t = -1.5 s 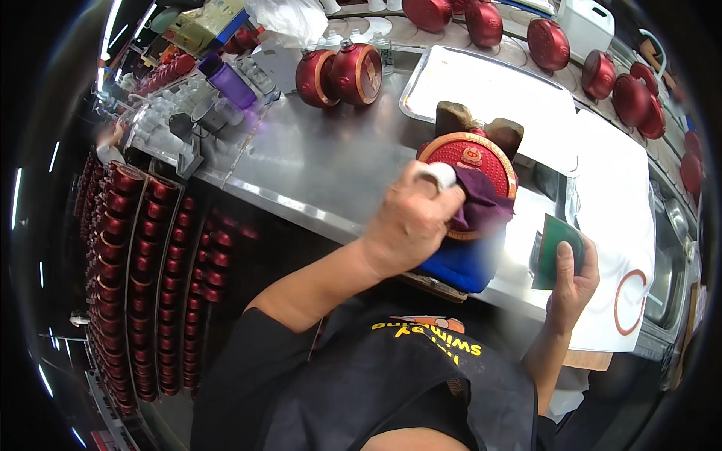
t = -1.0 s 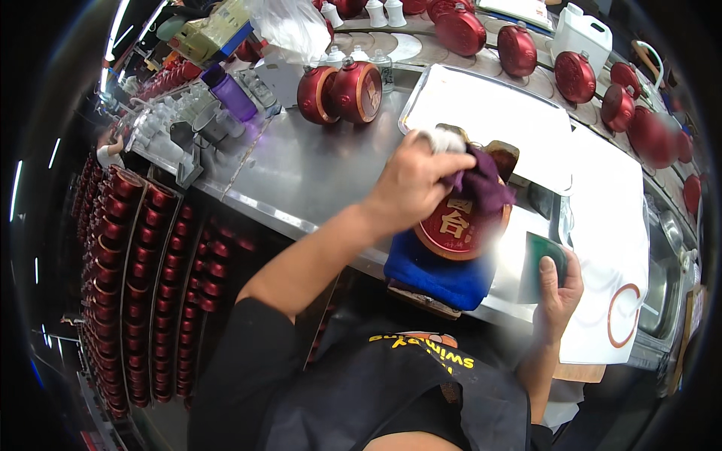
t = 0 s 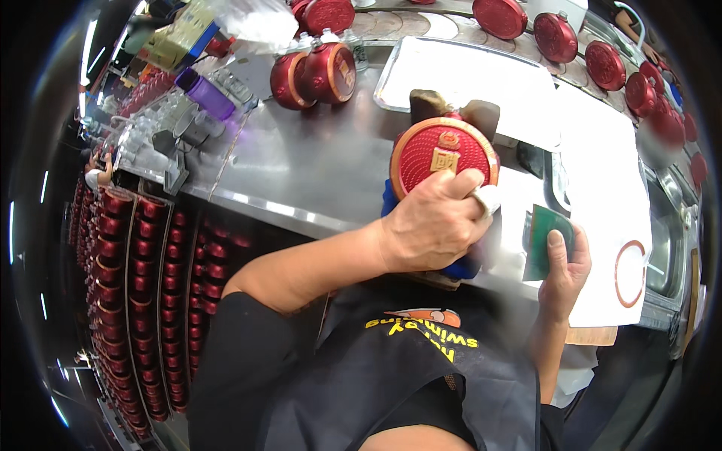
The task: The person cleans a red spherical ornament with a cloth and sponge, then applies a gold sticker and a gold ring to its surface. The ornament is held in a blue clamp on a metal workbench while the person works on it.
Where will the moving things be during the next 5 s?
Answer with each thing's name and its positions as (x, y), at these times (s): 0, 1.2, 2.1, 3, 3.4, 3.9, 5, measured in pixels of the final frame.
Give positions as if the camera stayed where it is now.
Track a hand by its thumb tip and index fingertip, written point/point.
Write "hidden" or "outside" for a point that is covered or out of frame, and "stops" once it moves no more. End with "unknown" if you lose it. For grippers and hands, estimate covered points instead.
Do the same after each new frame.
red round bottle with gold rim and lettering: (444, 163) (444, 163) (445, 172) (341, 256) (230, 295) (241, 266) hidden
purple cloth: hidden (480, 222) (330, 153) stops
green scraper card: (548, 241) (524, 232) (570, 189) hidden hidden hidden (508, 174)
left hand: (466, 233)/(483, 216) (443, 235)/(456, 211) (408, 118)/(427, 125) (326, 248)/(306, 231) (223, 288)/(219, 294) (236, 262)/(232, 265) (474, 213)/(493, 156)
right hand: (554, 230)/(552, 219) (527, 224)/(528, 210) (576, 189)/(569, 154) (505, 85)/(498, 72) (526, 118)/(524, 108) (596, 120)/(597, 113) (533, 190)/(518, 176)

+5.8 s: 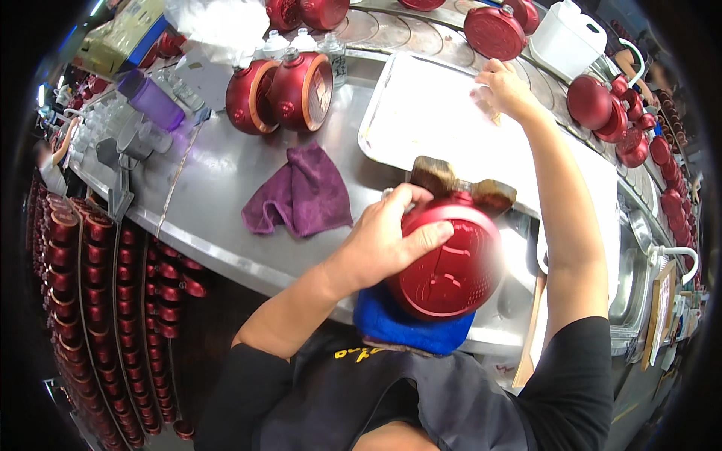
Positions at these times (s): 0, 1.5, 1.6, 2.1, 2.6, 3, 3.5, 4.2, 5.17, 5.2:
red round embossed bottle: (444, 257) (439, 260) (441, 261) (438, 266) (437, 271) (435, 267) (434, 268) (440, 265) stops
gold lettering sticker: (487, 104) (516, 157) (530, 169) (467, 289) (447, 267) (446, 265) stops
left hand: (447, 229)/(425, 200) (427, 232)/(422, 189) (426, 229)/(422, 192) (425, 224)/(419, 185) (440, 282)/(402, 199) (438, 279)/(401, 198) (435, 274)/(402, 198) (441, 249)/(411, 195) (448, 222)/(418, 187) (447, 224)/(417, 187)
right hand: (482, 93)/(477, 80) (525, 131)/(528, 127) (539, 140)/(547, 141) (481, 241)/(491, 236) (466, 222)/(477, 219) (460, 223)/(474, 221) (458, 225)/(471, 224) (481, 213)/(488, 207) (470, 230)/(491, 210) (473, 231)/(492, 211)

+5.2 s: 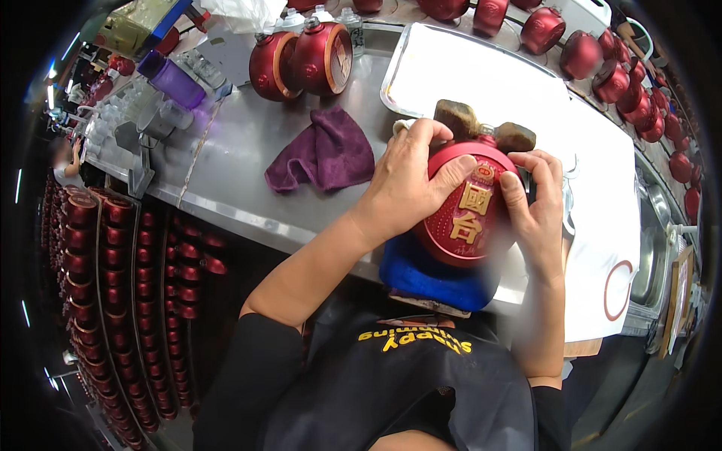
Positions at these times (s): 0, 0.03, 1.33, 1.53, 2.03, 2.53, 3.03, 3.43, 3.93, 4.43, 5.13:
green scraper card: hidden hidden (534, 220) (543, 214) (492, 167) (538, 194) (538, 189) (530, 194) stops
left hand: (473, 167)/(441, 137) (472, 168)/(440, 137) (457, 293)/(485, 250) (474, 233)/(495, 177) (444, 268)/(405, 172) (475, 169)/(448, 132) (472, 169)/(463, 139) (474, 171)/(475, 144) (486, 180)/(479, 143) (482, 175)/(476, 143) (482, 170)/(474, 135)
right hand: (495, 178)/(514, 161) (498, 179)/(515, 161) (531, 224)/(538, 213) (535, 207)/(542, 197) (492, 159)/(490, 151) (535, 178)/(533, 167) (533, 174)/(528, 162) (527, 180)/(523, 168) (527, 180)/(523, 171) (525, 182)/(523, 170) (531, 182)/(530, 173)

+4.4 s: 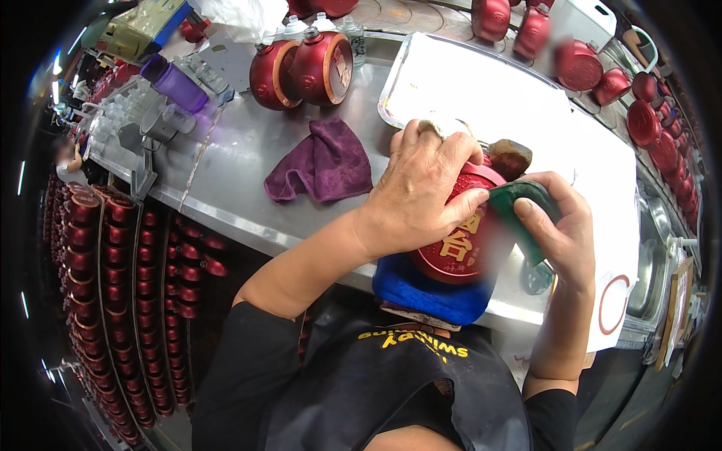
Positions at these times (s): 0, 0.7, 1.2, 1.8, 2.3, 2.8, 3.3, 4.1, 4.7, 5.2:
green scraper card: (523, 214) (527, 214) (521, 215) (545, 204) (553, 212) (560, 215) (544, 224) (458, 298) (495, 294) hidden
left hand: (476, 192)/(471, 159) (476, 187)/(469, 151) (474, 188)/(462, 151) (475, 187)/(461, 150) (472, 223)/(477, 196) (465, 255)/(491, 221) (456, 204)/(478, 168) (449, 249)/(481, 222) (434, 284)/(465, 255) (446, 293)/(468, 277)
right hand: (519, 200)/(518, 188) (525, 200)/(525, 190) (517, 199)/(517, 189) (543, 205)/(546, 178) (549, 221)/(557, 183) (559, 219)/(574, 178) (547, 220)/(556, 198) (473, 297)/(469, 288) (491, 296)/(496, 285) (615, 311)/(614, 294)

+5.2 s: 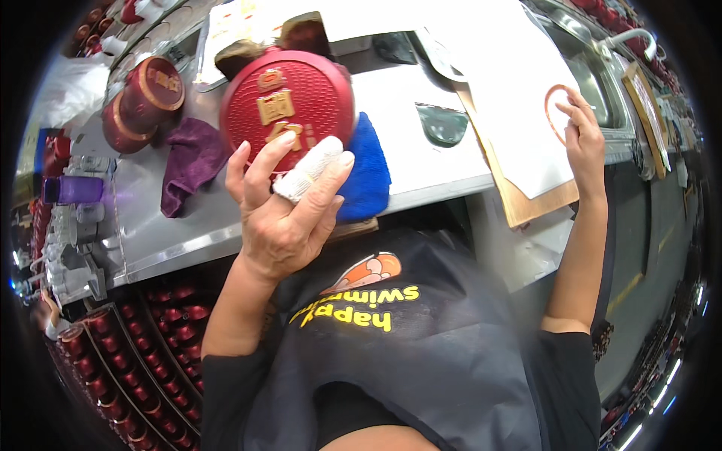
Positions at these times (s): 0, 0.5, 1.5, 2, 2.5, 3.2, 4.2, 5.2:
gold ring decal: (563, 115) (559, 111) (583, 88) (568, 102) (582, 59) (458, 85) (354, 152) (276, 126)
left hand: (334, 196)/(341, 165) (302, 190)/(303, 159) (261, 188)/(214, 154) (266, 198)/(205, 166) (282, 178)/(258, 141) (449, 86)/(452, 74) (346, 109)/(364, 107) (251, 84)/(245, 92)
right hand: (572, 124)/(559, 106) (569, 154)/(557, 137) (596, 58)/(597, 57) (574, 97)/(582, 102) (600, 35)/(607, 41) (496, 27)/(518, 42) (388, 105)/(387, 98) (320, 65)/(341, 65)

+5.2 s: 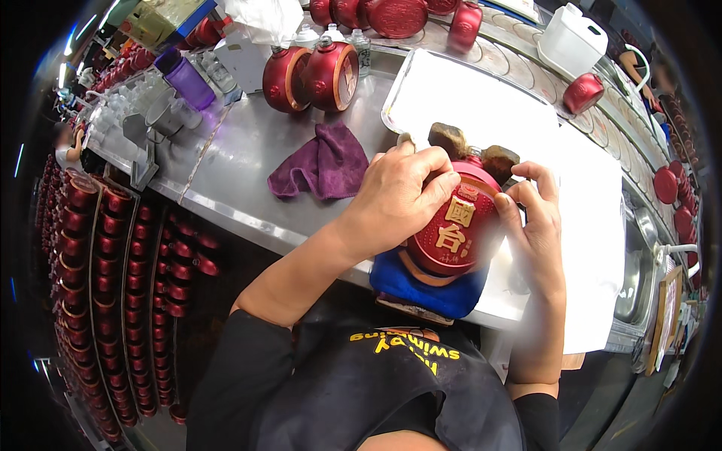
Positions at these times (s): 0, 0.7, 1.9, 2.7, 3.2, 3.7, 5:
left hand: (455, 178)/(442, 175) (451, 165)/(434, 169) (450, 164)/(434, 168) (451, 161)/(431, 164) (450, 163)/(429, 169) (455, 157)/(433, 161) (450, 164)/(425, 172)
right hand: (498, 199)/(507, 206) (502, 191)/(497, 171) (496, 213)/(485, 178) (497, 216)/(482, 178) (493, 214)/(485, 176) (498, 207)/(487, 175) (497, 207)/(483, 174)

